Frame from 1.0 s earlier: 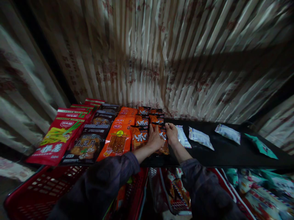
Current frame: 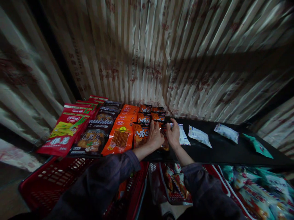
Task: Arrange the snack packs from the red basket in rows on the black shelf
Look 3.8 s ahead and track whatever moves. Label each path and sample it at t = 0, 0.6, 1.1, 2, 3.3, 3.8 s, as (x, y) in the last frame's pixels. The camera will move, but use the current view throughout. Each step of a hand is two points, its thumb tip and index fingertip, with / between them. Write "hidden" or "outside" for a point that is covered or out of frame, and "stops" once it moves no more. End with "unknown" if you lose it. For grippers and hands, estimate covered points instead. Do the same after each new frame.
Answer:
left hand: (160, 136)/(156, 122) (141, 143)/(142, 130) (145, 154)/(150, 141) (146, 168)/(151, 157) (138, 149)/(140, 138) (140, 152)/(141, 139)
right hand: (168, 123)/(169, 119) (147, 141)/(143, 133) (150, 154)/(146, 144) (152, 164)/(148, 154) (145, 145)/(145, 139) (146, 149)/(144, 139)

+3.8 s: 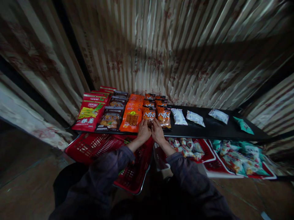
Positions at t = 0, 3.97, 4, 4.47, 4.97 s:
orange and black snack pack: hidden (137, 149) (139, 149) (168, 147) (172, 148)
left hand: (148, 129)/(148, 120) (138, 154)/(134, 146) (140, 154)/(135, 146) (170, 153)/(167, 145) unknown
right hand: (152, 127)/(150, 120) (141, 149)/(139, 149) (142, 149)/(140, 149) (172, 147)/(169, 148) (176, 148)/(174, 147)

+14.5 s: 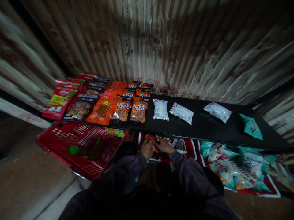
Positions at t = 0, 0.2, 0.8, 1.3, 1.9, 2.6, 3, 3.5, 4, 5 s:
orange and black snack pack: (151, 144) (155, 151) (158, 156) (162, 158) (160, 151) (166, 126) (167, 125) (165, 126) (165, 119) (168, 112)
left hand: (152, 150)/(153, 140) (151, 154)/(156, 145) (151, 162)/(157, 150) (154, 164)/(161, 155) (153, 161)/(156, 146) (166, 113)/(164, 112) (168, 111)/(167, 110) (166, 109)/(164, 112) (161, 104)/(159, 107) (167, 110)/(165, 107)
right hand: (151, 144)/(152, 139) (155, 145)/(156, 145) (163, 142)/(163, 143) (168, 137)/(165, 134) (164, 134)/(163, 127) (171, 110)/(172, 107) (172, 108)/(173, 106) (173, 108)/(173, 107) (168, 114)/(166, 110) (175, 108)/(174, 106)

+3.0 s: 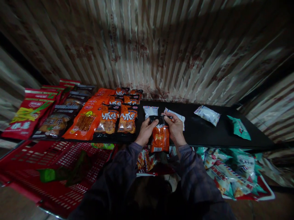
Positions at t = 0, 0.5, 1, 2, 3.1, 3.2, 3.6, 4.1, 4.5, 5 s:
orange and black snack pack: (160, 135) (157, 136) (156, 129) (160, 120) (152, 114) (152, 114) (154, 113) (160, 111) (164, 112) (160, 114)
left hand: (159, 119)/(158, 118) (157, 118)/(156, 120) (151, 113)/(150, 115) (158, 119)/(156, 115) (150, 111)/(148, 112) (149, 111)/(148, 112) (150, 111)/(149, 109) (155, 116)/(156, 110) (152, 115)/(152, 113) (156, 116)/(156, 114)
right hand: (163, 116)/(164, 113) (165, 116)/(164, 114) (159, 123)/(158, 118) (166, 116)/(165, 113) (161, 124)/(158, 120) (161, 125)/(157, 120) (164, 123)/(162, 119) (157, 126)/(162, 115) (165, 121)/(162, 119) (162, 122)/(159, 123)

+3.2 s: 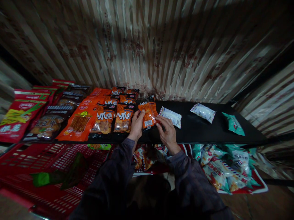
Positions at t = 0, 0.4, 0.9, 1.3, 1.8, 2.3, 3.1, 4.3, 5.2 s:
orange and black snack pack: (148, 113) (150, 112) (156, 110) (160, 110) (156, 113) (160, 118) (157, 124) (157, 113) (151, 109)
left hand: (145, 110)/(144, 111) (146, 110)/(145, 108) (151, 115)/(152, 108) (148, 114)/(149, 112) (152, 114)/(152, 113) (156, 120)/(154, 114) unknown
right hand: (157, 123)/(154, 119) (161, 122)/(158, 118) (154, 125)/(158, 114) (161, 119)/(158, 117) (159, 121)/(156, 121) (167, 115)/(163, 115) (163, 114)/(161, 117) (162, 116)/(161, 115) (157, 124)/(158, 119)

